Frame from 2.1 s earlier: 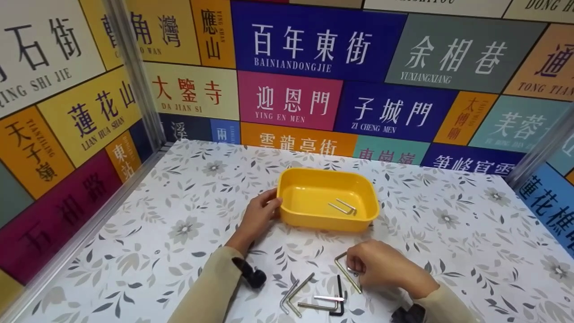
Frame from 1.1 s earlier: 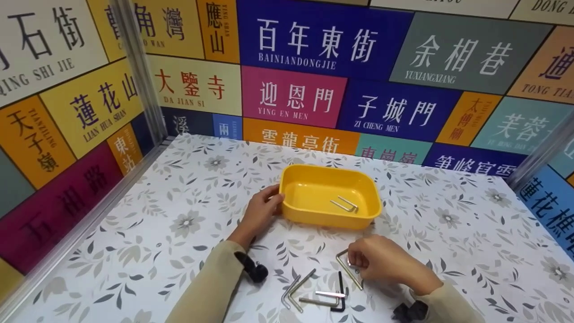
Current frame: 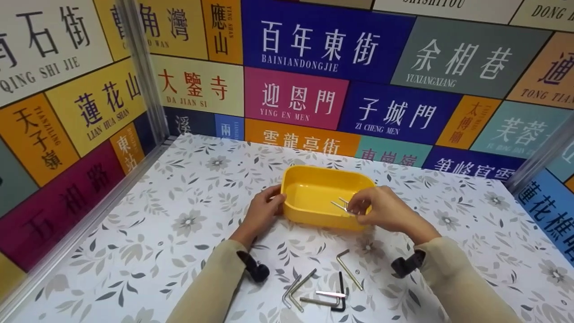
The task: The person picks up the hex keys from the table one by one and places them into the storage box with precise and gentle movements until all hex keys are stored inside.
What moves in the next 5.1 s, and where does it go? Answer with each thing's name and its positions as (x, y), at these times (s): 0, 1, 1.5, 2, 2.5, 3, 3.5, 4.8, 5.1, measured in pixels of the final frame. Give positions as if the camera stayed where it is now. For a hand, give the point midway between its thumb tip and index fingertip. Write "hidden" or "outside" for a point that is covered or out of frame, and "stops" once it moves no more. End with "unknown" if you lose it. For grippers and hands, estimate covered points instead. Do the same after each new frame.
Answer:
small silver hex key: (351, 211) (327, 201) (326, 206) stops
right hand: (359, 211) (332, 200) (329, 203) (328, 204) (337, 194) (350, 200) (340, 244) (350, 263) (351, 264)

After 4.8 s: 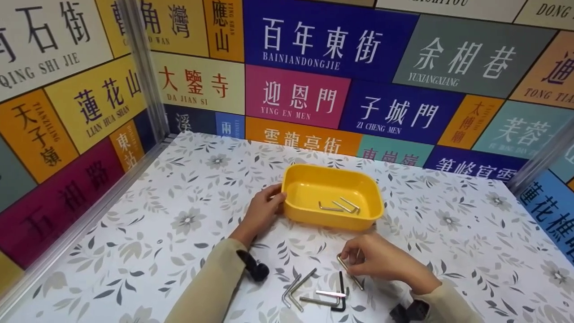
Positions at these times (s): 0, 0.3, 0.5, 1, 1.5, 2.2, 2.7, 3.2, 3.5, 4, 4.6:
long thin metal hex key: (348, 270) (346, 266) (346, 266) (346, 263) (347, 261) (346, 263) (348, 262) (348, 261) (349, 254) (347, 225) (330, 197)
right hand: (351, 263) (352, 263) (352, 263) (354, 258) (355, 258) (356, 260) (359, 263) (358, 260) (357, 254) (355, 227) (335, 197)

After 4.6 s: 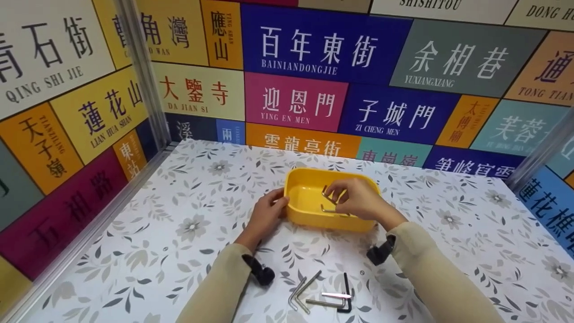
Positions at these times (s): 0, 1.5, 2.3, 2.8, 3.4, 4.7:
long thin metal hex key: (332, 200) (317, 205) (324, 203) (326, 204) stops
right hand: (337, 200) (320, 204) (326, 201) (329, 198) (343, 198) (335, 239)

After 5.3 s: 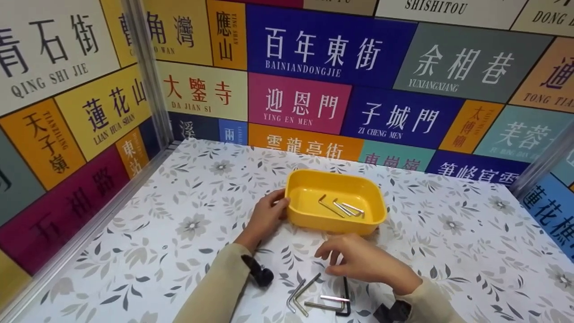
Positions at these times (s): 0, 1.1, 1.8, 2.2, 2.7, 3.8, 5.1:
large steel hex key: (305, 288) (304, 290) (304, 291) (306, 288) (312, 275) (315, 276) (317, 279)
right hand: (327, 261) (322, 276) (313, 280) (319, 278) (326, 272) (326, 274) (332, 276)

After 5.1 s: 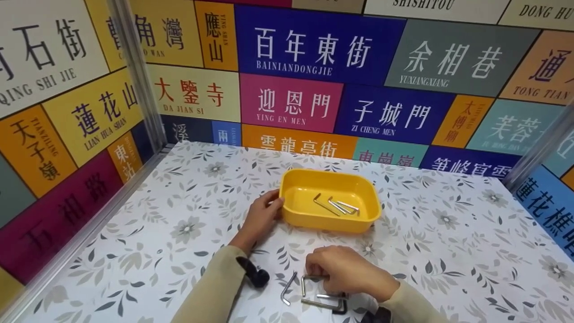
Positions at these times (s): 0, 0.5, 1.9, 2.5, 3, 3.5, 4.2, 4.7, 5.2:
large steel hex key: (314, 278) (314, 279) (315, 276) (323, 254) (333, 213) (332, 196) (325, 208) (327, 208) (329, 204)
right hand: (328, 274) (328, 275) (329, 274) (335, 252) (343, 215) (340, 198) (331, 209) (332, 208) (336, 203)

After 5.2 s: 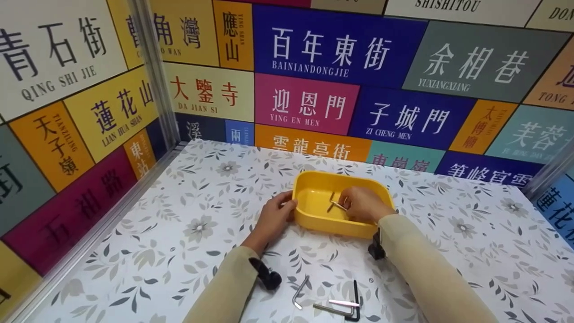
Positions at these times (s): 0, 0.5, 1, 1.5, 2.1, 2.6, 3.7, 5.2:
short shiny silver hex key: (343, 302) (343, 302) (343, 302) (343, 302) (343, 302) (343, 302) (343, 302) (334, 287)
right hand: (349, 207) (349, 204) (347, 205) (352, 202) (361, 224) (357, 246) (342, 284) (343, 293)

